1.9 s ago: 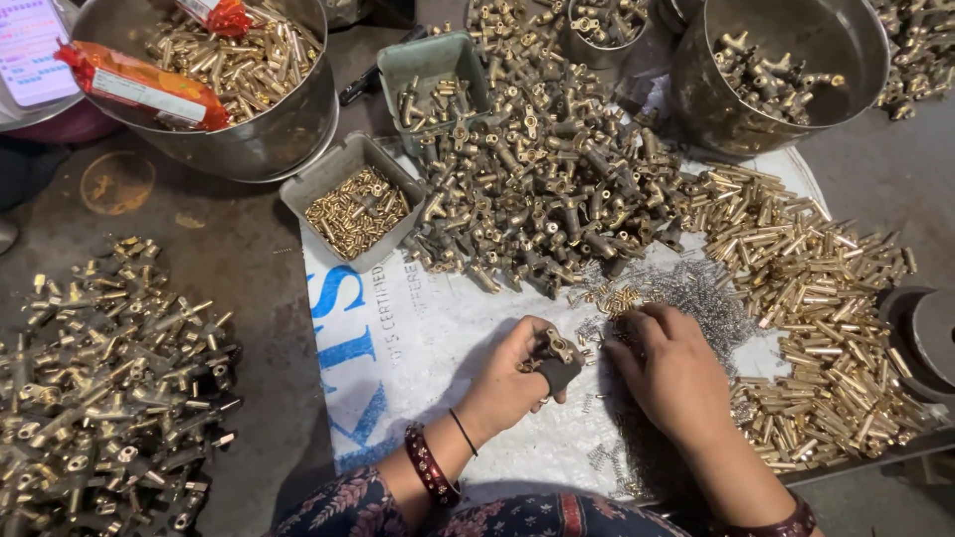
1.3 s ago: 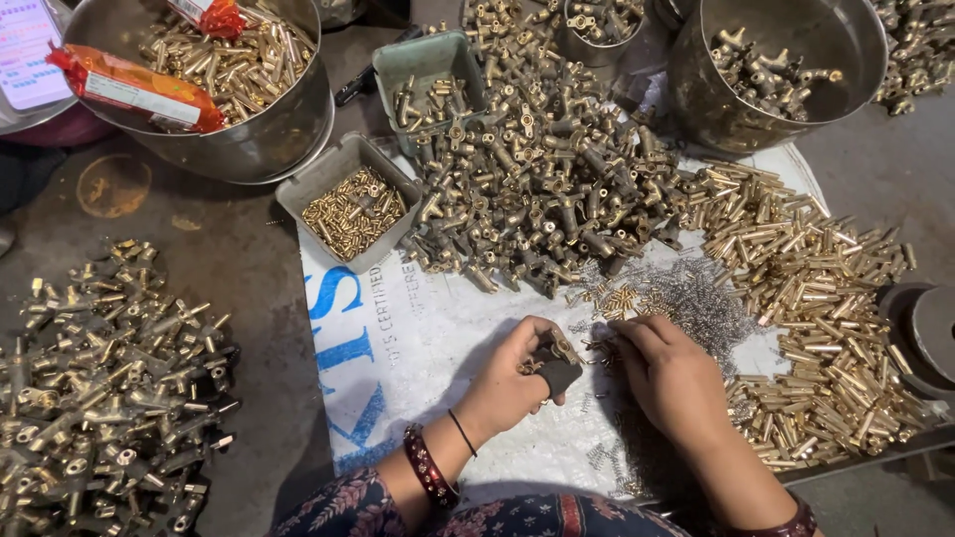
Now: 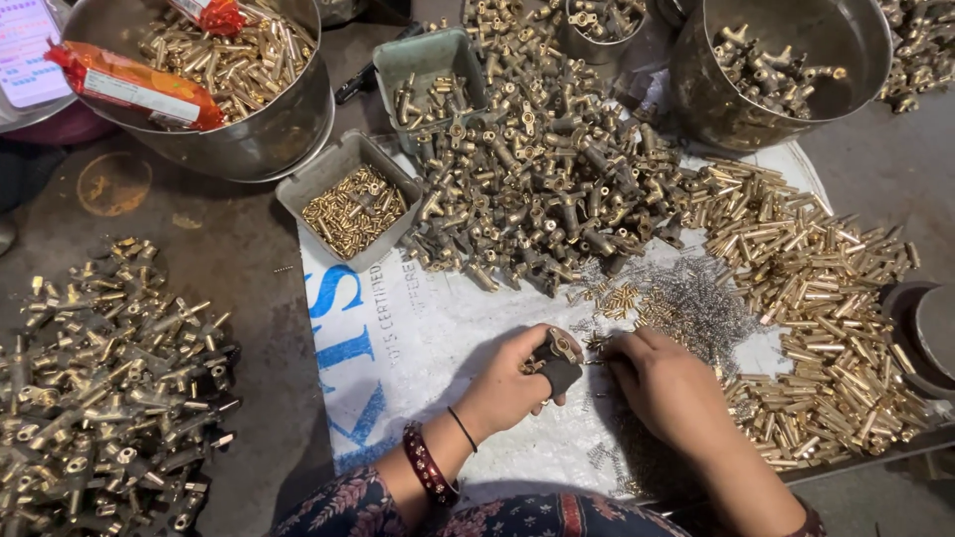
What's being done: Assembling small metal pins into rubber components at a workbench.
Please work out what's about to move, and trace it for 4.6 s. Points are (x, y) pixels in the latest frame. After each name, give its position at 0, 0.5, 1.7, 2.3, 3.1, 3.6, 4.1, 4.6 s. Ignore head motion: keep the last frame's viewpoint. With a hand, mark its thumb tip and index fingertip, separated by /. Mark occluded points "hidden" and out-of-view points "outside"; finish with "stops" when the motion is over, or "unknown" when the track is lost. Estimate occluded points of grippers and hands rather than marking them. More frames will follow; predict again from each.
bunch of brass valve bodies: (555, 349) (563, 354) (558, 389) (562, 385) (554, 383) (565, 370) (559, 370) (558, 363)
left hand: (559, 378)/(578, 354) (560, 382)/(581, 354) (561, 416)/(588, 402) (563, 410)/(592, 398) (575, 398)/(585, 390) (582, 386)/(592, 374) (576, 387)/(590, 368) (576, 381)/(587, 360)
right hand: (614, 367)/(617, 346) (597, 363)/(599, 343) (635, 310)/(628, 288) (584, 310)/(580, 295) (582, 379)/(582, 361) (755, 285)/(778, 279) (793, 320)/(806, 318) (619, 358)/(611, 338)

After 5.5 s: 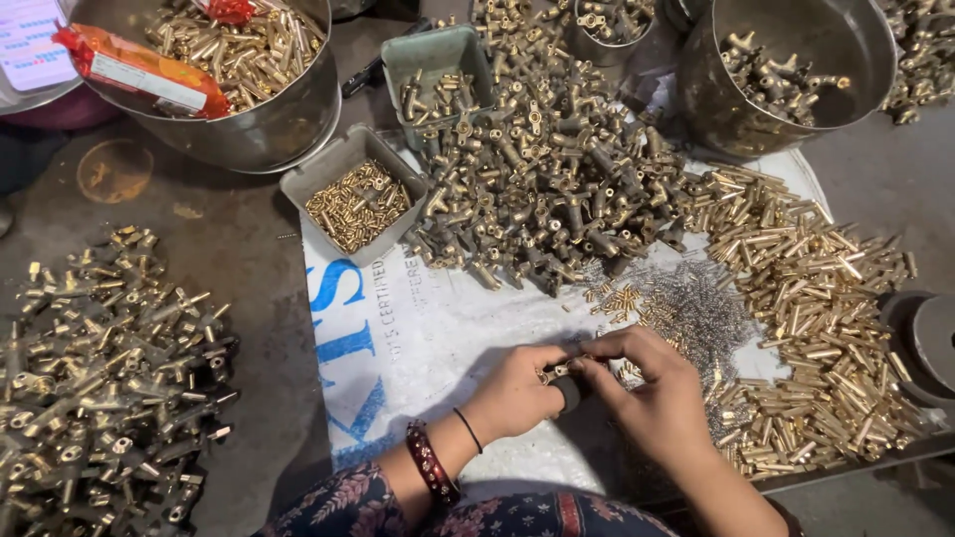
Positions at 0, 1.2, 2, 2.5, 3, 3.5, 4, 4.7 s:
bunch of brass valve bodies: (560, 373) (540, 387) (538, 382) (542, 389) (542, 384) (536, 374) (531, 369) (530, 367)
left hand: (569, 392)/(581, 379) (563, 346)/(569, 378) (557, 341)/(568, 367) (567, 350)/(575, 383) (562, 344)/(574, 377) (547, 326)/(563, 362) (536, 316)/(553, 349) (535, 315)/(550, 341)
right hand: (587, 369)/(593, 349) (572, 317)/(573, 306) (571, 316)/(579, 300) (571, 313)/(582, 299) (591, 322)/(602, 311) (589, 338)/(589, 323) (570, 355)/(566, 338) (577, 363)/(561, 339)

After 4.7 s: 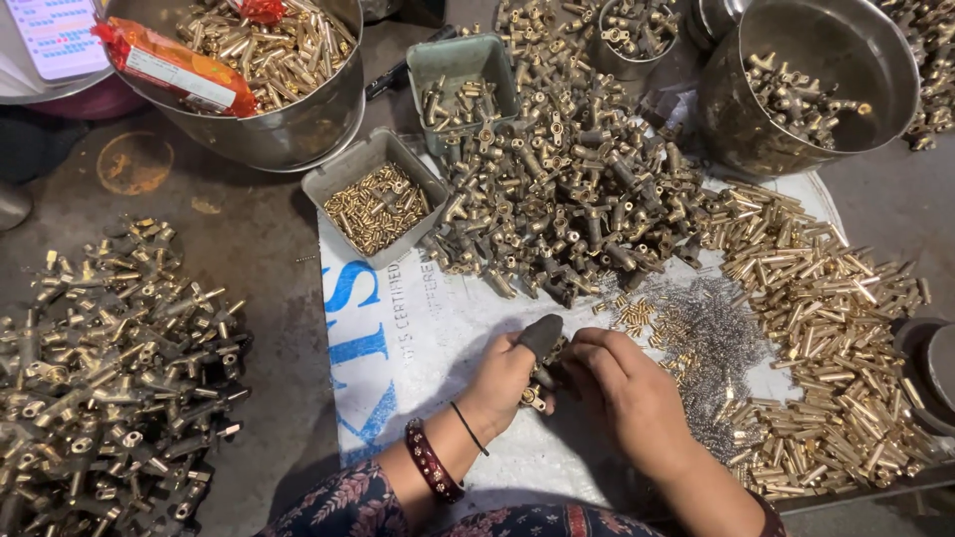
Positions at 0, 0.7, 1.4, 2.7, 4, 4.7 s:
brass valve body: hidden hidden hidden (550, 381) (553, 417) (530, 372)
left hand: (547, 326)/(562, 352) (552, 336)/(572, 365) (338, 333)/(320, 294) (561, 403)/(577, 374) (565, 442)/(565, 421) (552, 391)/(559, 367)
right hand: (589, 376)/(574, 351) (573, 380)/(581, 367) (650, 400)/(652, 390) (609, 393)/(600, 366) (583, 449)/(576, 432) (616, 423)/(610, 399)

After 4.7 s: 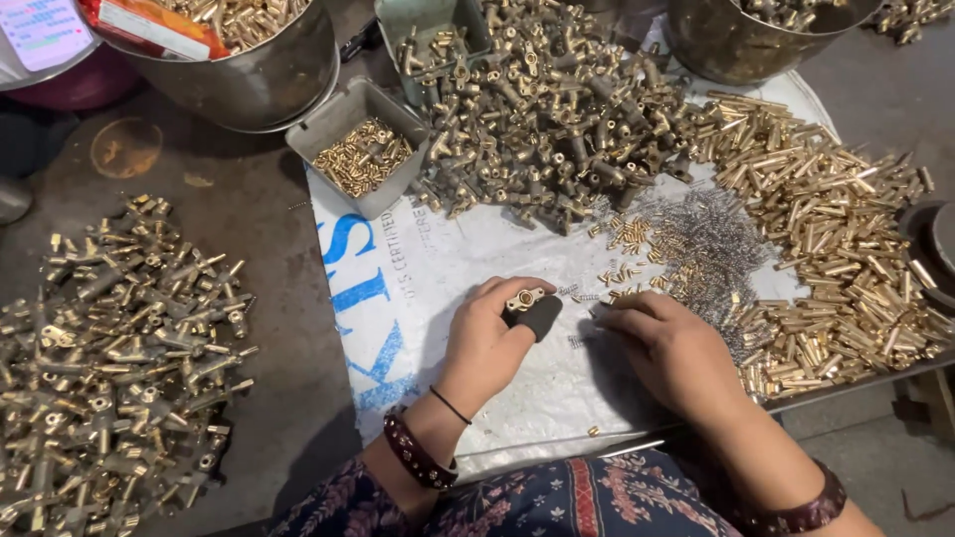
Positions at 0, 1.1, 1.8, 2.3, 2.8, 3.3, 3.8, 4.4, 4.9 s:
brass valve body: (524, 300) (519, 292) (562, 325) (571, 343) (537, 329) (538, 329) (546, 341) (566, 355) (542, 345)
long brass pin: hidden hidden (603, 318) (582, 332) hidden hidden hidden hidden hidden
left hand: (547, 315)/(552, 292) (538, 313)/(550, 285) (570, 351)/(581, 318) (583, 366)/(585, 349) (554, 303)/(570, 328) (537, 285)/(559, 338) (543, 291)/(559, 336) (568, 302)/(589, 344) (542, 318)/(562, 282)
right hand: (614, 343)/(606, 322) (790, 264)/(791, 248) (625, 322)/(618, 302) (601, 340)/(603, 322) (646, 289)/(636, 272) (606, 334)/(593, 315) (573, 343)/(571, 324) (607, 316)/(603, 306) (598, 248)/(603, 221)

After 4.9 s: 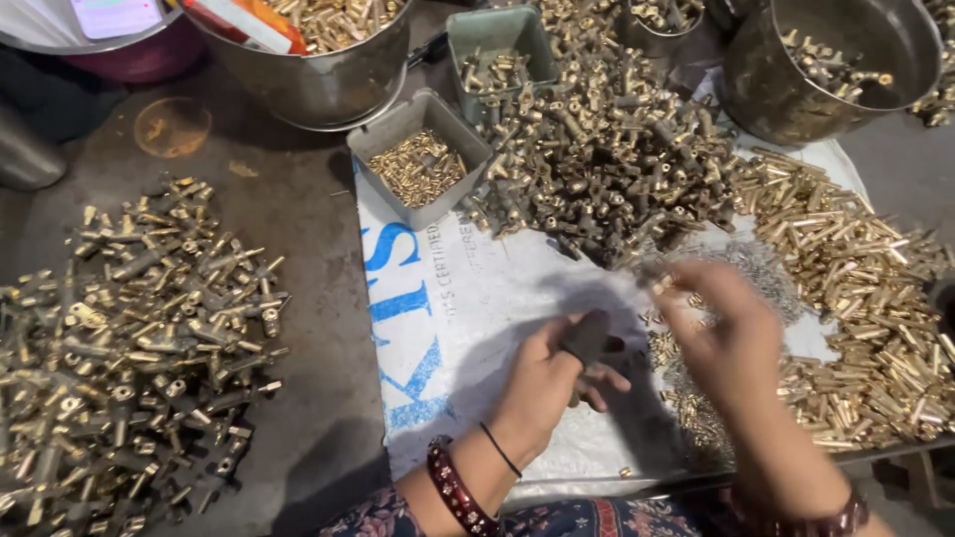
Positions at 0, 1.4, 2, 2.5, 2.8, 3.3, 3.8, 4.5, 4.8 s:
brass valve body: (657, 282) (592, 356) (595, 351) (597, 357) (599, 353) (608, 383) (587, 351) (600, 368) (607, 373)
small steel spring: hidden (622, 359) (622, 355) (632, 353) (632, 352) (627, 378) hidden hidden hidden
left hand: (583, 355)/(608, 321) (599, 389)/(617, 362) (612, 379)/(621, 359) (606, 384)/(620, 361) (596, 385)/(616, 353) (600, 404)/(611, 375) (604, 375)/(618, 358) (606, 396)/(618, 381) (608, 403)/(624, 382)
right hand: (650, 292)/(657, 265) (647, 376)/(642, 344) (650, 380)/(640, 356) (661, 375)/(648, 353) (660, 371)/(652, 352) (635, 391)/(634, 371) (801, 365)/(793, 342) (775, 327)/(772, 311) (659, 366)/(644, 352)

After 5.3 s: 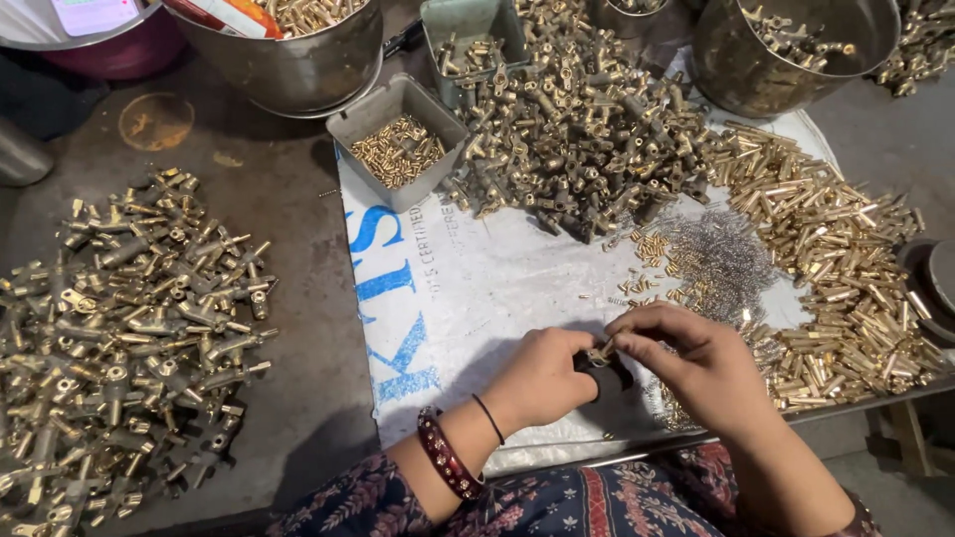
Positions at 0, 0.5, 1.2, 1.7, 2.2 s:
brass valve body: (597, 355) (575, 344) (557, 327) stops
left hand: (595, 380)/(603, 365) (588, 330)/(604, 341) (550, 283)/(568, 329) (558, 283)/(577, 329) (559, 289)/(582, 333)
right hand: (629, 345)/(619, 333) (640, 303)/(631, 284) (592, 331)/(584, 312) (601, 337)/(607, 322) (624, 342)/(627, 329)

